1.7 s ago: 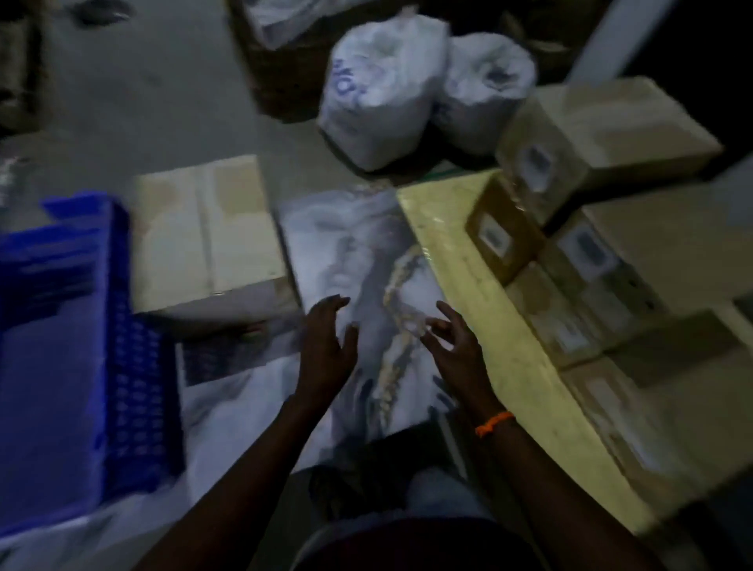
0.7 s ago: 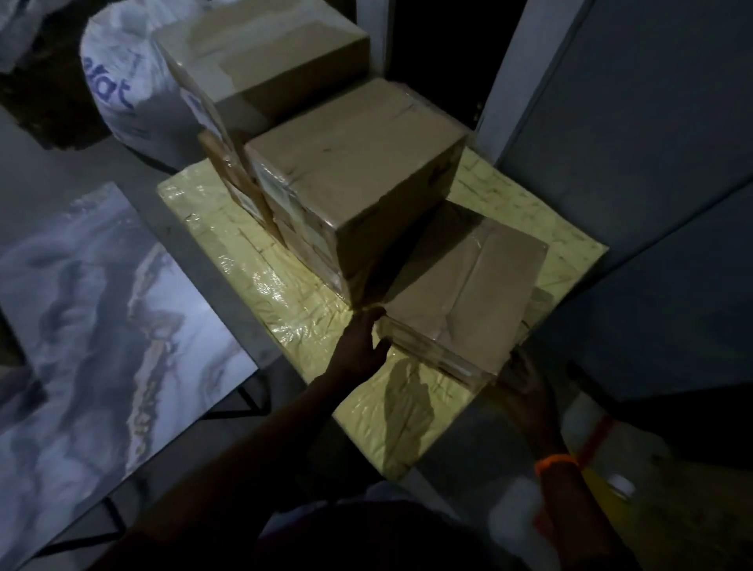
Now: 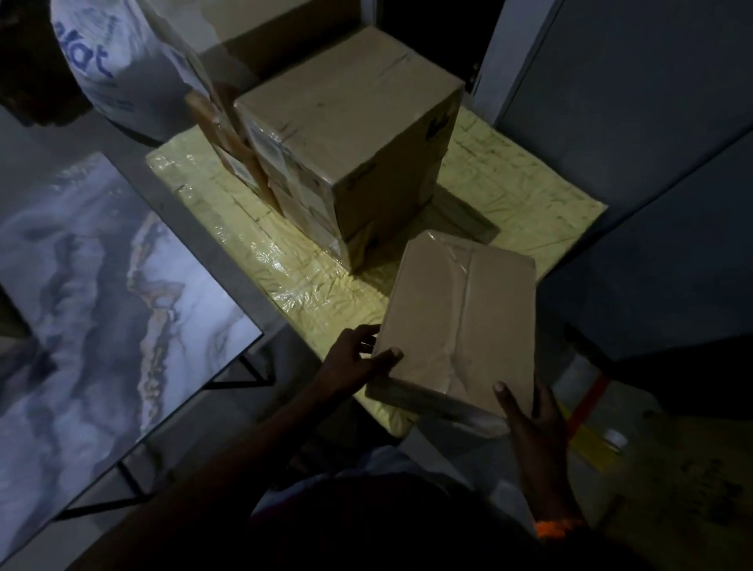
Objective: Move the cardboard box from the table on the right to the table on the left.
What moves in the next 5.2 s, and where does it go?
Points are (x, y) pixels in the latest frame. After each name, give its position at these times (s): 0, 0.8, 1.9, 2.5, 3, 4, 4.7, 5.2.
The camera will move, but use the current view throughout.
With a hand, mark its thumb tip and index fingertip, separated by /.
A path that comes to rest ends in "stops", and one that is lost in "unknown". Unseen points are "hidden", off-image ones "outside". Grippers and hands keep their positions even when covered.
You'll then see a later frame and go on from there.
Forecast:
brown taped PICO cardboard box: (456, 330) outside outside outside outside outside outside outside
left hand: (400, 349)/(386, 331) outside outside outside outside outside outside outside
right hand: (498, 388)/(513, 371) (149, 413)/(187, 356) (93, 245)/(108, 222) outside (28, 200)/(66, 195) (60, 200)/(95, 198) (113, 252)/(137, 242) (15, 184)/(46, 180)

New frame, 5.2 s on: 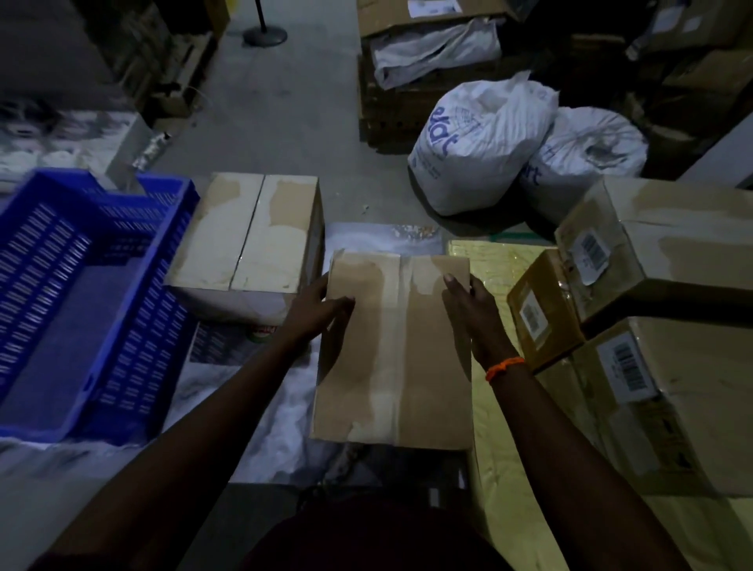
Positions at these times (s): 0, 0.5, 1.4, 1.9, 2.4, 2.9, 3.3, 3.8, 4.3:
brown taped PICO cardboard box: (395, 348) (390, 296) (347, 327) (335, 355) (343, 367) (385, 357) (415, 371) (378, 396) (394, 360)
left hand: (352, 298)/(349, 283) (317, 287)/(315, 267) (263, 375)/(249, 343) (230, 395)/(240, 371) (240, 385)/(248, 363) (274, 318)/(285, 322) (336, 383)/(326, 361) (294, 388)/(289, 370) (296, 316)/(293, 320)
right hand: (444, 275)/(448, 273) (459, 303)/(479, 276) (406, 339)/(395, 315) (412, 330)/(418, 318) (432, 347)/(437, 337) (470, 297)/(462, 304) unknown

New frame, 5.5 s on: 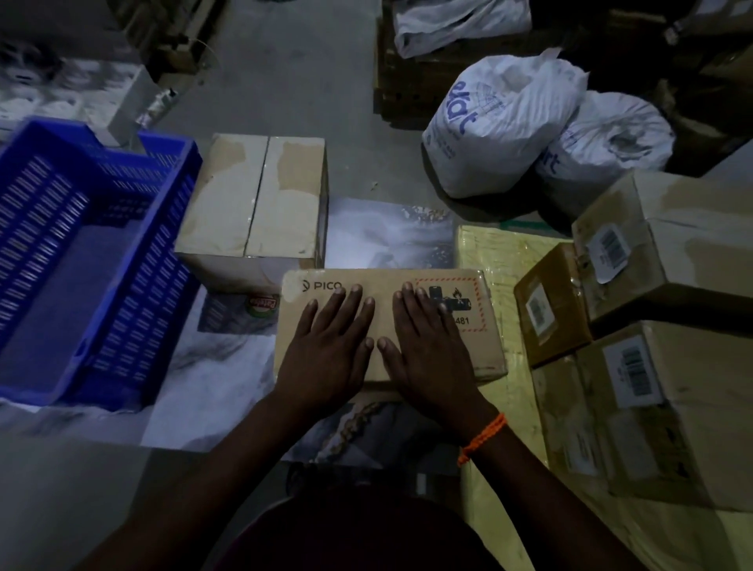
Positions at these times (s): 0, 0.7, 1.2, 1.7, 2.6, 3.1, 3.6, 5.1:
brown taped PICO cardboard box: (391, 330) (391, 330) (393, 333) (393, 368) (384, 364) stops
left hand: (367, 342)/(366, 307) (347, 374)/(344, 331) (323, 330)/(307, 299) (293, 363)/(297, 346) (370, 363)/(356, 326) (355, 422)/(357, 380) (335, 397)/(341, 369) (251, 350)/(278, 343)
right hand: (384, 338)/(401, 296) (408, 372)/(429, 330) (471, 295)/(468, 296) (492, 366)/(492, 346) (394, 354)/(414, 320) (398, 420)/(405, 379) (417, 402)/(413, 374) (494, 350)/(485, 347)

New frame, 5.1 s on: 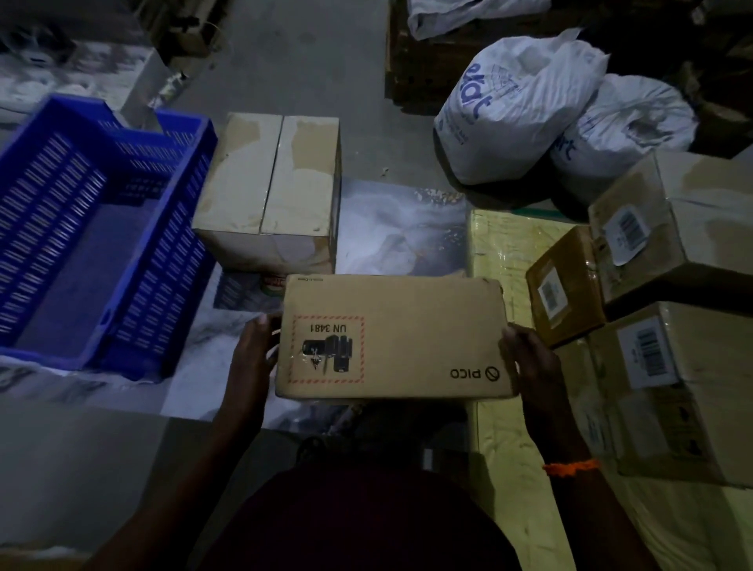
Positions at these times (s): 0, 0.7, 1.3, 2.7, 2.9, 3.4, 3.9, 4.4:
brown taped PICO cardboard box: (395, 338) (395, 337) (395, 337) (382, 363) stops
left hand: (269, 321)/(294, 316) (378, 359)/(377, 319) (371, 399)/(371, 349) (303, 393)/(286, 354) (310, 380)/(296, 336) (370, 363)/(365, 324) (353, 431)/(357, 385) (324, 369)/(320, 335)
right hand: (507, 327)/(497, 325) (395, 350)/(412, 307) (411, 393)/(419, 349) (464, 401)/(479, 377) (453, 377)/(478, 351) (399, 350)/(423, 314) (405, 427)/(414, 383) (433, 388)/(437, 358)

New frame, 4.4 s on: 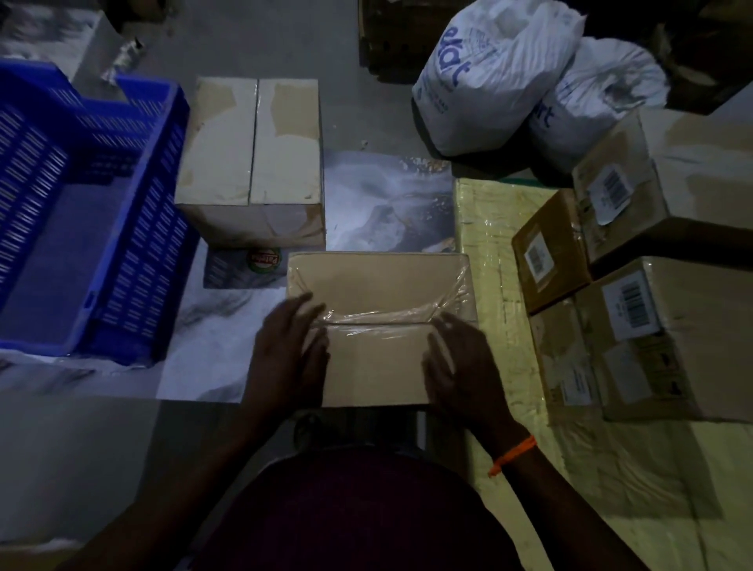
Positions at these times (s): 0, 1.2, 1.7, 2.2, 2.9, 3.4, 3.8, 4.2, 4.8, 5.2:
brown taped PICO cardboard box: (380, 330) (394, 274) (394, 274) (394, 274) (343, 261) (284, 266) (333, 270) (342, 266) stops
left hand: (323, 339)/(317, 305) (309, 282)/(285, 267) (366, 283)/(359, 249) (363, 332)/(358, 284) (340, 323)/(317, 270) (289, 262)/(251, 201) (252, 266)/(241, 219) (268, 276)/(239, 224) (330, 281)/(326, 245) (334, 330)/(333, 281)
right hand: (432, 350)/(435, 322) (478, 282)/(500, 267) (413, 276)/(435, 239) (412, 319)/(418, 282) (468, 273)/(455, 251) (373, 261)/(400, 261) (400, 247)/(409, 229) (400, 255)/(434, 217) (366, 270)/(376, 233) (377, 312)/(370, 286)

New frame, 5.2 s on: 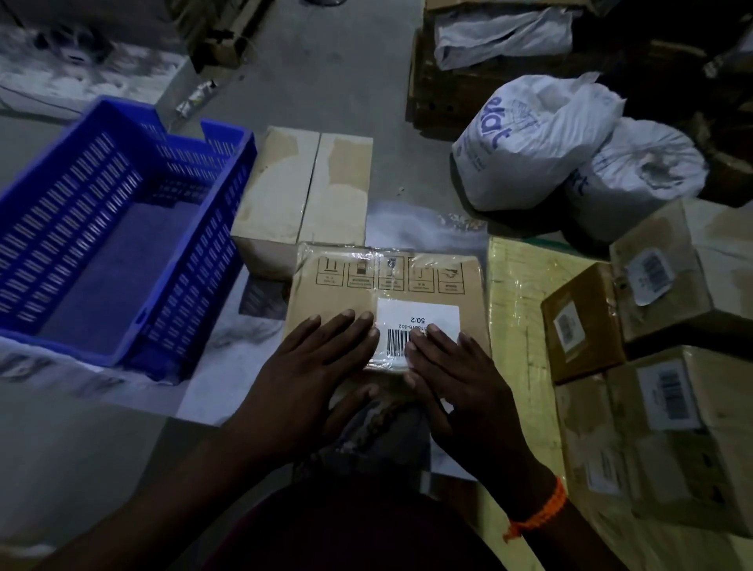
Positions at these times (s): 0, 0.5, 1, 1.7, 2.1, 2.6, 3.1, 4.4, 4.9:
brown taped PICO cardboard box: (388, 320) (391, 320) (415, 379) (401, 418) (422, 415) (453, 368) (449, 369) (446, 362) (446, 362)
left hand: (371, 381)/(375, 331) (330, 288)/(306, 250) (320, 348)/(321, 326) (342, 397)/(338, 385) (372, 354)/(361, 338) (374, 379)/(364, 367) (398, 355)/(377, 308) (424, 428)/(429, 379) (358, 415)/(330, 373)
right hand: (415, 369)/(409, 341) (455, 298)/(482, 269) (503, 383)/(518, 346) (466, 412)/(473, 396) (497, 357)/(493, 353) (547, 392)/(538, 377) (515, 364)/(542, 319) (474, 417)/(480, 369) (500, 428)/(526, 379)

